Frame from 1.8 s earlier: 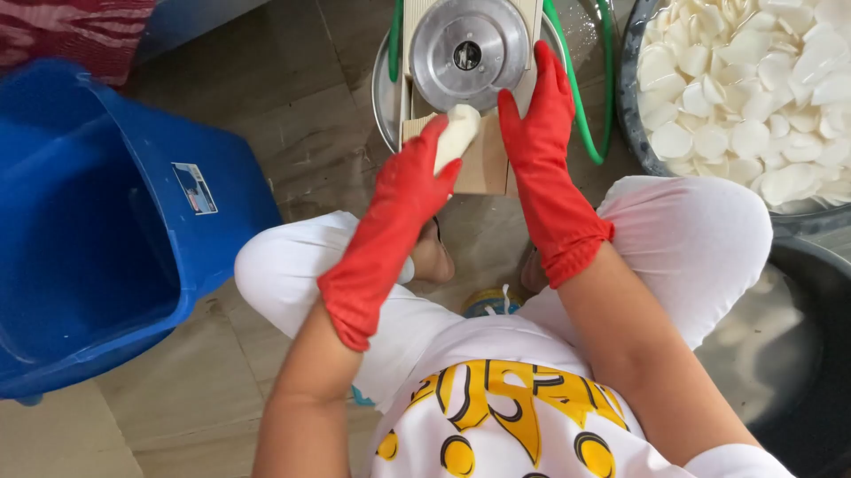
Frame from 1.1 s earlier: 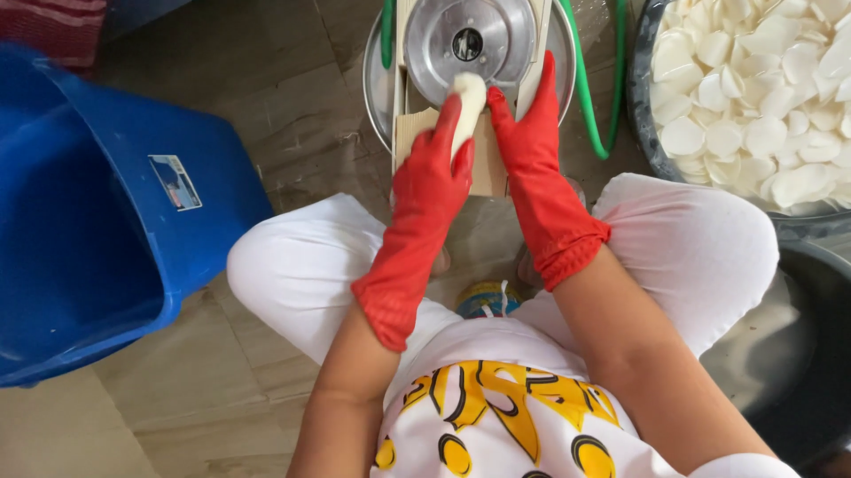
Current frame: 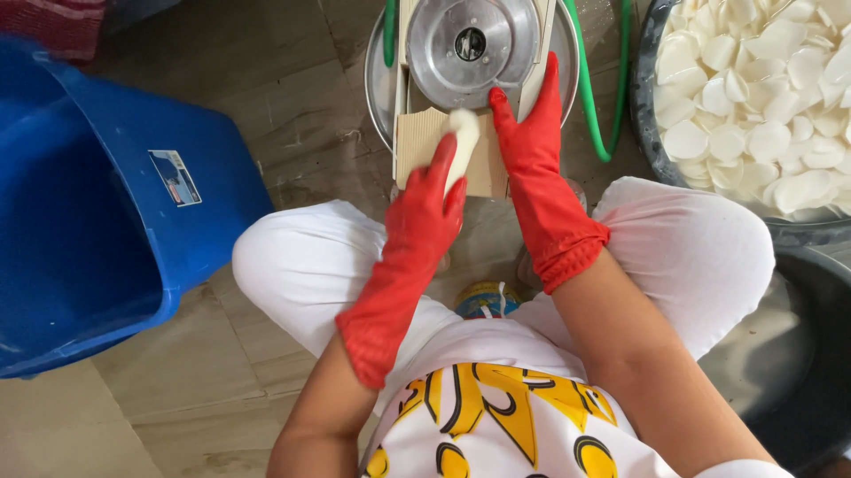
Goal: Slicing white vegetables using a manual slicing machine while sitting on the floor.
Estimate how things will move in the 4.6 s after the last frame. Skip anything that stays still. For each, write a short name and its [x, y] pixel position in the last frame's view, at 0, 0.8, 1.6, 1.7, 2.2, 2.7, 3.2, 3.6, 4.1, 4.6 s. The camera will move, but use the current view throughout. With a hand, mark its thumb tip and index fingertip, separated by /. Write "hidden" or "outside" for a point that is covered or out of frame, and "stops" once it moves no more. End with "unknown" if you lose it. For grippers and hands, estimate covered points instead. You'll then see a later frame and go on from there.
peeled white root vegetable: [457, 146] [465, 94] [468, 90] [464, 111] [458, 136] [455, 153] [459, 157] [457, 156] [456, 155] [459, 142]
left hand: [461, 187]/[449, 142] [465, 142]/[449, 91] [473, 127]/[455, 79] [468, 154]/[452, 105] [461, 176]/[448, 131] [458, 193]/[444, 148] [462, 194]/[449, 151] [459, 191]/[446, 148] [460, 189]/[445, 146] [462, 176]/[447, 130]

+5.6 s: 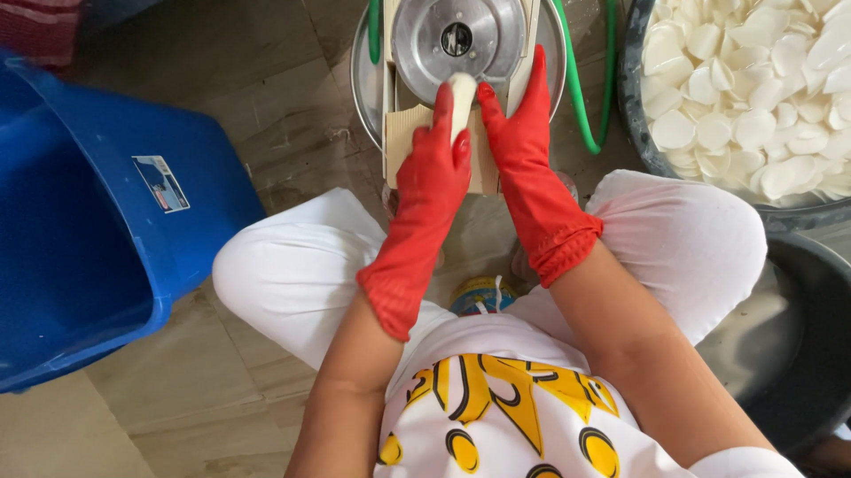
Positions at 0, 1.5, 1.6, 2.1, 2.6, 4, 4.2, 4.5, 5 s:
peeled white root vegetable: [460, 108] [461, 82] [454, 123] [451, 142] [450, 148] [449, 143] [460, 85] [446, 109] [455, 73]
left hand: [463, 142]/[445, 92] [466, 111]/[443, 61] [457, 157]/[439, 108] [456, 175]/[438, 127] [453, 180]/[437, 134] [454, 174]/[436, 126] [462, 111]/[437, 64] [449, 136]/[429, 91] [460, 108]/[439, 57]

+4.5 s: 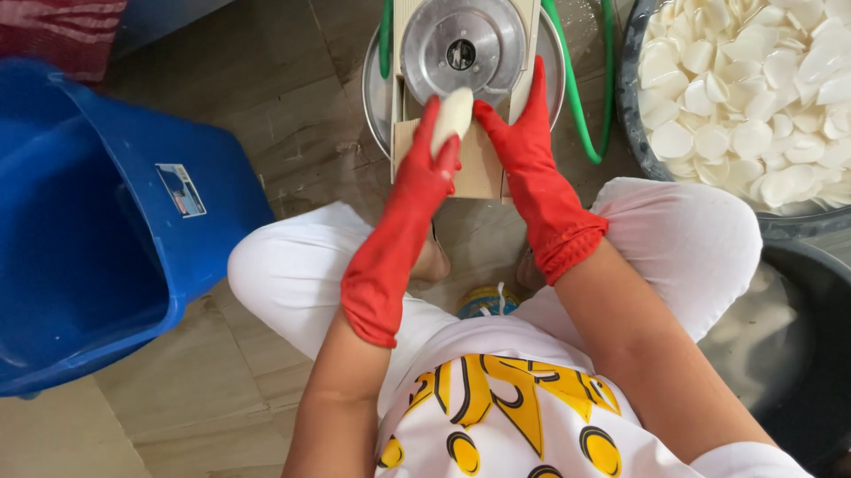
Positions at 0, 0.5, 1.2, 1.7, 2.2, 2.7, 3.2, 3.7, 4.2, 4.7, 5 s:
peeled white root vegetable: [452, 119] [460, 86] [455, 155] [457, 136] [462, 117] [464, 101] [463, 91] [462, 92] [462, 94] [461, 100] [461, 112]
left hand: [455, 144]/[436, 103] [465, 118]/[445, 71] [456, 190]/[442, 145] [457, 171]/[444, 123] [463, 151]/[448, 103] [466, 134]/[450, 86] [466, 121]/[448, 76] [466, 122]/[445, 76] [467, 122]/[447, 76] [462, 130]/[445, 81] [462, 143]/[447, 95]

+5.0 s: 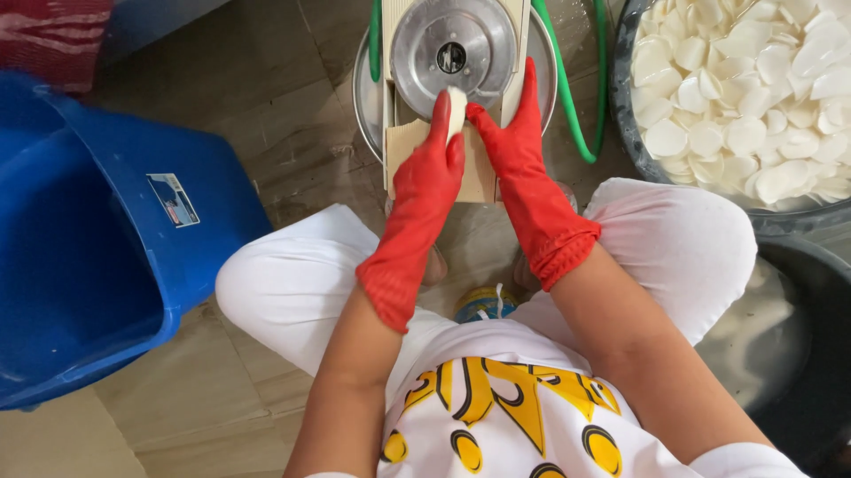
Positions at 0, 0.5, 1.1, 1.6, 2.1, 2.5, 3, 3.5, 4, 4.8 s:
peeled white root vegetable: [455, 114] [459, 105] [455, 97] [456, 95] [454, 107] [452, 80] [448, 143] [460, 110] [455, 129] [458, 95]
left hand: [456, 145]/[440, 98] [461, 134]/[446, 87] [459, 123]/[439, 79] [460, 122]/[442, 76] [459, 137]/[439, 89] [452, 97]/[436, 63] [449, 165]/[431, 128] [470, 124]/[452, 106] [465, 144]/[447, 124] [469, 106]/[446, 91]

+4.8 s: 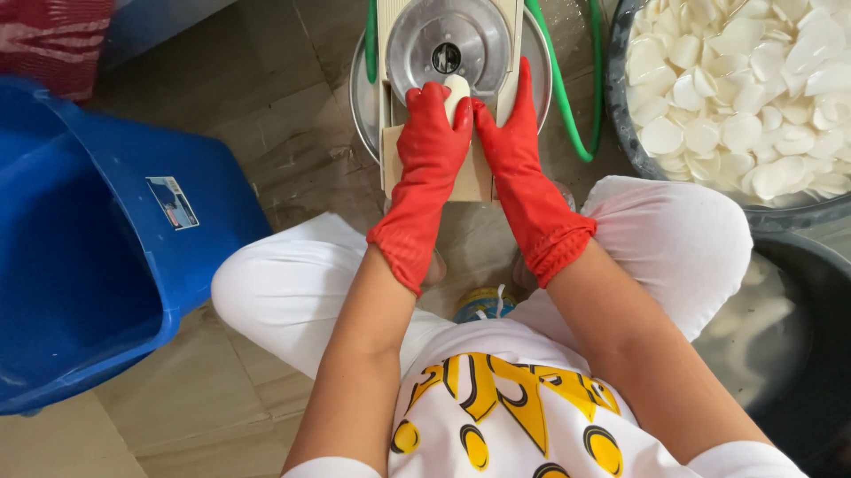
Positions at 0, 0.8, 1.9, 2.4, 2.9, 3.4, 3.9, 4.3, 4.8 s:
peeled white root vegetable: [455, 97] [450, 124] [447, 143] [447, 146] [447, 152] [446, 154] [447, 152] [445, 134] [445, 136]
left hand: [466, 108]/[443, 93] [461, 135]/[441, 124] [458, 153]/[437, 145] [458, 156]/[440, 147] [457, 159]/[440, 154] [454, 161]/[437, 159] [458, 159]/[439, 156] [450, 142]/[437, 142] [455, 146]/[425, 97]

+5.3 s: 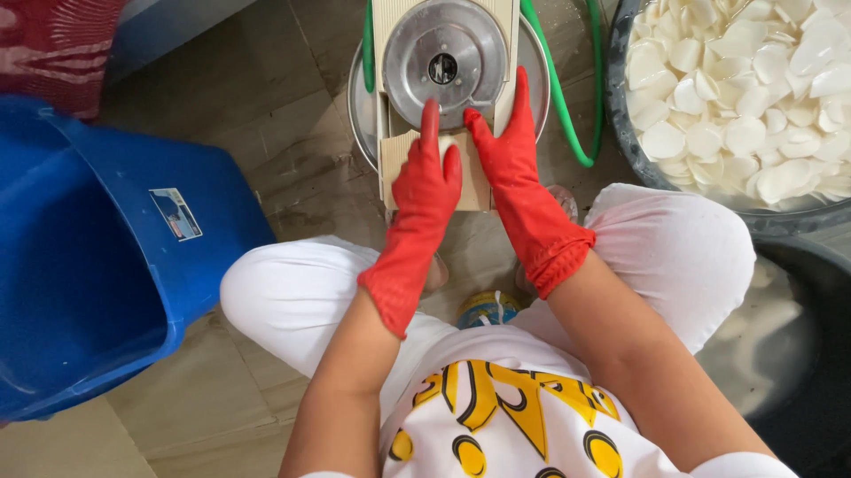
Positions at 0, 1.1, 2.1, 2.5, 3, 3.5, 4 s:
peeled white root vegetable: [445, 146] hidden hidden hidden [449, 103] [443, 140] [449, 154]
left hand: [453, 154]/[428, 107] [453, 127]/[436, 78] [449, 104]/[437, 59] [454, 126]/[442, 84] [452, 102]/[442, 84] [439, 160]/[433, 136] [449, 171]/[439, 138]

